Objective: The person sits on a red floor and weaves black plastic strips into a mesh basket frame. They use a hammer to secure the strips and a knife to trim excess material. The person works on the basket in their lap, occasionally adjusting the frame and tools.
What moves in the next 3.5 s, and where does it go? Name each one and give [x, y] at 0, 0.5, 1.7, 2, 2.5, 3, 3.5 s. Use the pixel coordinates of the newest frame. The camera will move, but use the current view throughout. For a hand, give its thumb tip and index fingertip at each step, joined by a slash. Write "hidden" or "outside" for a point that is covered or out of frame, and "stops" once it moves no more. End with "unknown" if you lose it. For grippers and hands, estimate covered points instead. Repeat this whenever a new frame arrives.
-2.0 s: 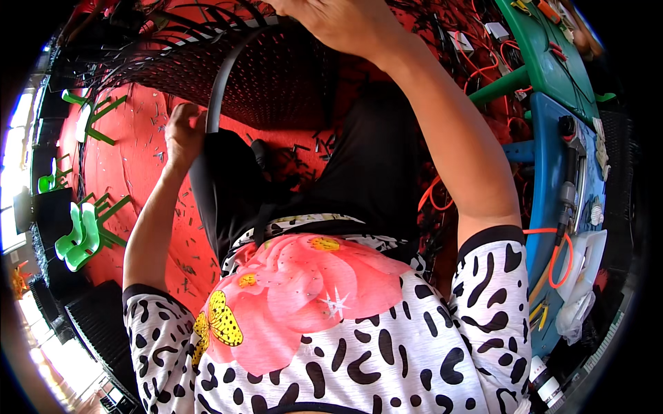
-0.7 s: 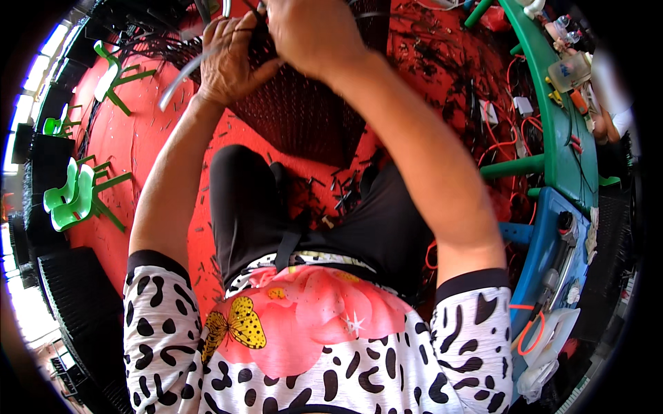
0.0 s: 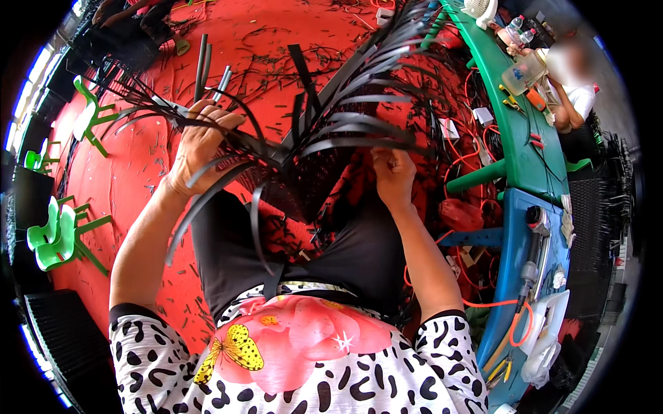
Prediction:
black woven basket frame: [300, 160] [298, 198] [270, 195] [267, 188] [242, 186] [225, 148] [243, 107]
left hand: [249, 161]/[241, 118] [263, 201]/[261, 160] [253, 257]/[248, 235] [283, 248]/[278, 218] [282, 238]/[277, 215] [279, 202]/[270, 184] [254, 196]/[249, 188]
right hand: [376, 157]/[377, 146] [366, 164]/[365, 153] [340, 184]/[318, 177] [405, 38]/[379, 21] [311, 208]/[296, 193] [256, 145]/[261, 143] [247, 29]/[251, 36]

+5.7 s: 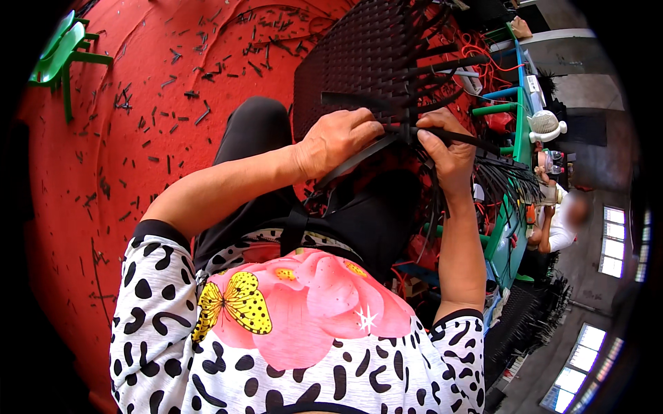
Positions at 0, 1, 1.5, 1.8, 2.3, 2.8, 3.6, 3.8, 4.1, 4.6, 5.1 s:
black woven basket frame: [373, 78] [356, 73] [355, 57] [353, 54] [352, 52] [351, 54] [356, 53] [358, 51] [360, 50] [364, 47] [370, 47]
left hand: [372, 145]/[381, 130] [384, 152]/[403, 118] [409, 100]/[408, 86] [401, 89]/[395, 86] [411, 90]/[399, 89] [412, 71]/[407, 69] [407, 82]/[412, 75] [405, 85]/[412, 77] [409, 89]/[410, 89] [404, 76]/[403, 83] [386, 71]/[387, 75]
right hand: [422, 134]/[422, 124] [426, 115]/[427, 114] [430, 84]/[430, 90] [433, 81]/[431, 85] [437, 81]/[437, 84] [434, 84]/[436, 78] [443, 75]/[443, 68] [447, 74]/[447, 71] [437, 81]/[442, 78] [436, 75]/[439, 77] [437, 73]/[439, 62]

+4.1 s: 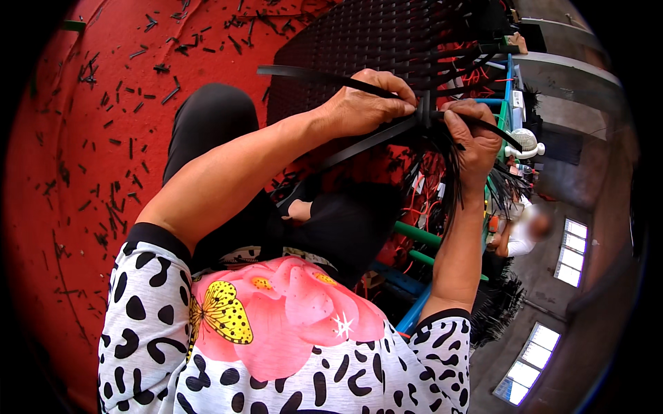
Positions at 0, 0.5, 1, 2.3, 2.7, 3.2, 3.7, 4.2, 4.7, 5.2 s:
black woven basket frame: [368, 57] [374, 56] [381, 57] [381, 65] [377, 70] [365, 62] [356, 55] [369, 61] [370, 60] [376, 66]
left hand: [412, 111]/[413, 110] [412, 99]/[408, 104] [393, 89]/[393, 92] [382, 77]/[384, 82] [372, 48]/[388, 49] [404, 77]/[410, 63] [402, 96]/[418, 89] [396, 76]/[396, 71] [399, 99]/[419, 99] [400, 93]/[414, 97]
right hand: [446, 112]/[452, 111] [447, 106]/[448, 107] [447, 103]/[452, 91] [437, 93]/[441, 77] [443, 90]/[446, 75] [438, 91]/[441, 79] [440, 96]/[442, 83] [439, 96]/[439, 90] [439, 96]/[439, 94] [441, 96]/[440, 95]

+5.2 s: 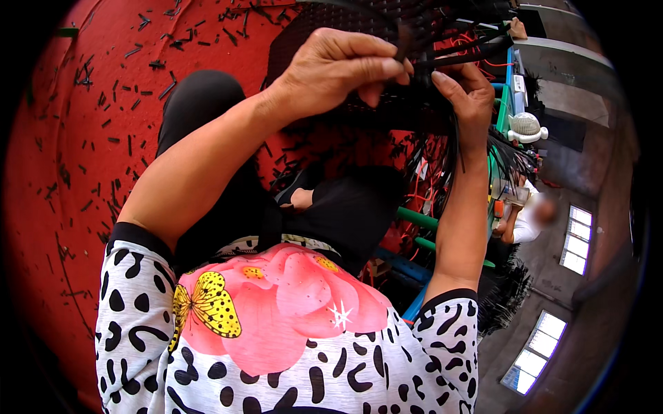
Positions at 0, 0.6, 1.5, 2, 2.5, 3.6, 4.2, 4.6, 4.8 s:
black woven basket frame: [368, 43] [367, 45] [360, 47] [360, 47] [359, 48] [354, 45] [362, 49] [374, 53] [377, 54]
left hand: [393, 67]/[408, 72] [382, 51]/[398, 63] [385, 53]/[399, 66] [387, 54]/[399, 66] [388, 60]/[401, 24] [391, 59]/[406, 53] [415, 60]/[421, 50] [400, 58]/[414, 50] [417, 51]/[449, 27]

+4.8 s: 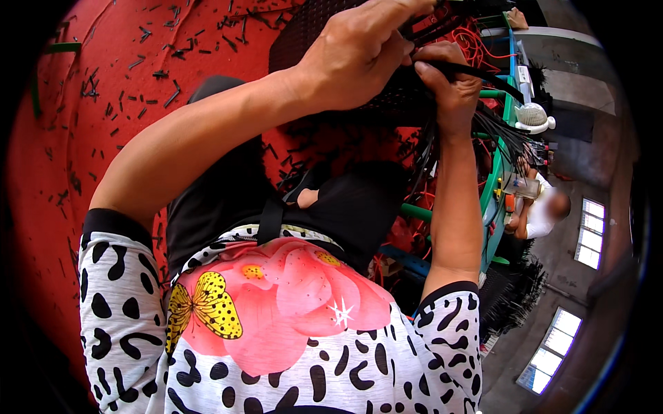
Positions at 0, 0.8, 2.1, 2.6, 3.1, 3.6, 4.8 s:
black woven basket frame: [363, 47] [365, 46] [360, 49] [359, 44] [353, 41] [354, 40] [345, 36]
left hand: [401, 39]/[429, 11] [358, 61]/[354, 74] [375, 52]/[380, 54] [386, 50]/[388, 51] [374, 51]/[378, 29] [388, 60]/[401, 43] [398, 21]/[408, 19]
right hand: [419, 64]/[419, 58] [422, 70]/[422, 64] [425, 61]/[428, 55] [435, 48]/[433, 33] [474, 43]/[487, 38] [517, 45]/[529, 34] unknown

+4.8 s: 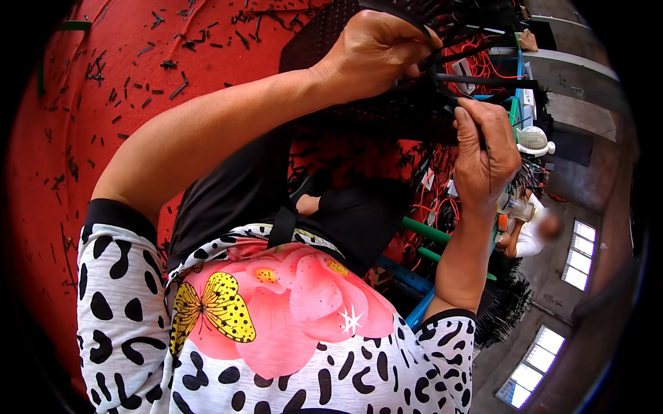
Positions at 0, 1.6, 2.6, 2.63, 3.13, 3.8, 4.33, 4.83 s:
left hand: [427, 50]/[437, 48] [450, 52]/[446, 49] [437, 88]/[448, 71] [440, 87]/[451, 70] [448, 81]/[451, 67] [425, 121]/[453, 90] [414, 133]/[447, 90] [413, 137]/[443, 89]

